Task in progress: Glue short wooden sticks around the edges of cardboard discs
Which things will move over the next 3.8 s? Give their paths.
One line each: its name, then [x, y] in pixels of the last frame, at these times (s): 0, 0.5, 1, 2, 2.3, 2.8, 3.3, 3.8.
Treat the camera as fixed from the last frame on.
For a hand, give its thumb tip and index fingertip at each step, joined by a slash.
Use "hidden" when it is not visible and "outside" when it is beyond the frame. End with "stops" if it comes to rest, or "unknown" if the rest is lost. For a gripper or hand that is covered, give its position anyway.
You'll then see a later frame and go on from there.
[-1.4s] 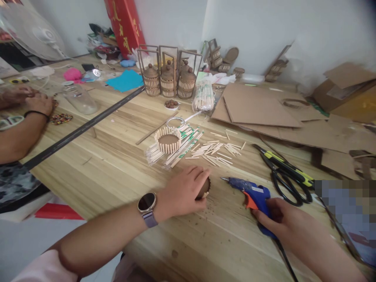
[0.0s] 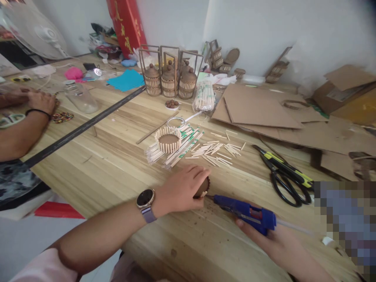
blue hot glue gun: [249, 213] [246, 213] [244, 213] [245, 214] [245, 214] [262, 194] [270, 190] [275, 192]
right hand: [236, 217]/[232, 216] [236, 219]/[234, 218] [236, 220]/[234, 211] [235, 217]/[236, 222] [235, 218]/[235, 222] [247, 198]/[245, 206] [272, 188]/[285, 215] [215, 156]/[208, 151]

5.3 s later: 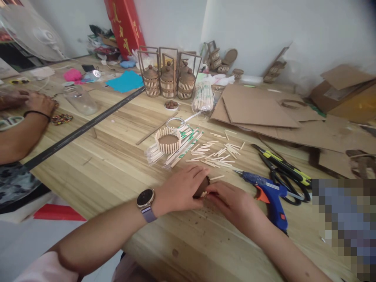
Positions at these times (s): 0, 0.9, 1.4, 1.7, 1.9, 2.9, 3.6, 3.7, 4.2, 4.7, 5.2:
blue hot glue gun: [269, 190] [269, 190] [269, 190] [269, 190] [270, 189] hidden [248, 212] stops
right hand: [211, 193]/[203, 195] [210, 191]/[206, 197] [218, 193]/[213, 188] [253, 189]/[255, 192] [262, 196]/[278, 201] unknown

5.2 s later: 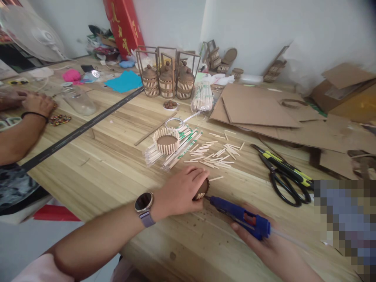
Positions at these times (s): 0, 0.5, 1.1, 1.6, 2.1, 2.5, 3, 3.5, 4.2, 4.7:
blue hot glue gun: [244, 216] [244, 217] [268, 209] [251, 217] [248, 216] stops
right hand: [233, 219]/[235, 226] [232, 220]/[235, 227] [249, 212]/[240, 212] [236, 223]/[232, 218] [234, 222]/[229, 216] [234, 222]/[232, 221] [234, 220]/[232, 221] [234, 221]/[234, 224] [232, 221]/[240, 232] [234, 219]/[233, 221]

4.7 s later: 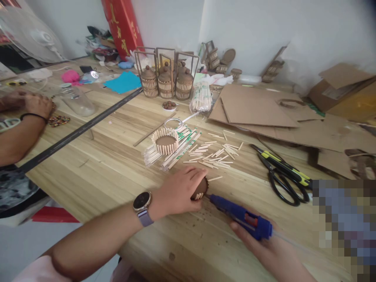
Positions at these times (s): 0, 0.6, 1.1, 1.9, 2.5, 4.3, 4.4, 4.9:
blue hot glue gun: [246, 217] [262, 187] [261, 187] [261, 187] [261, 187] [260, 188] [259, 188] [273, 188]
short wooden stick: [216, 178] [216, 178] [216, 178] [219, 190] [205, 195] [204, 195] hidden hidden
right hand: [233, 219]/[232, 221] [268, 195]/[263, 201] [232, 188]/[225, 186] [221, 190]/[218, 195] [210, 194]/[205, 199] [253, 197]/[266, 199] [254, 199]/[269, 200] [263, 205]/[262, 200]

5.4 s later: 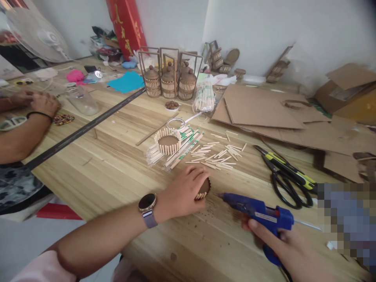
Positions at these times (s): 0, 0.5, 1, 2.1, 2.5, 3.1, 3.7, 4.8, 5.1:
blue hot glue gun: [263, 213] [252, 219] [249, 218] [247, 218] [247, 218] [246, 219] [246, 218] [264, 191] [266, 191]
right hand: [247, 218]/[242, 221] [237, 222]/[234, 216] [236, 223]/[235, 214] [234, 220]/[234, 214] [235, 222]/[234, 214] [234, 221]/[234, 216] [234, 222]/[234, 213] [268, 199]/[261, 209] [270, 202]/[267, 209]

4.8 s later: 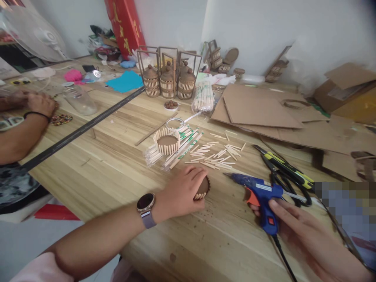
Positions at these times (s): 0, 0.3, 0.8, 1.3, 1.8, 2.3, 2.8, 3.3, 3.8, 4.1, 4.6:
short wooden stick: hidden hidden hidden [210, 159] [220, 184] [209, 195] [207, 194] stops
right hand: [267, 199]/[260, 209] [269, 201]/[266, 208] [245, 183]/[238, 177] [218, 162]/[213, 166] [222, 184]/[218, 185] [211, 194]/[207, 201] [209, 194]/[205, 200] [209, 192]/[206, 199] [213, 191]/[207, 190] [236, 190]/[234, 193] [255, 204]/[269, 209]

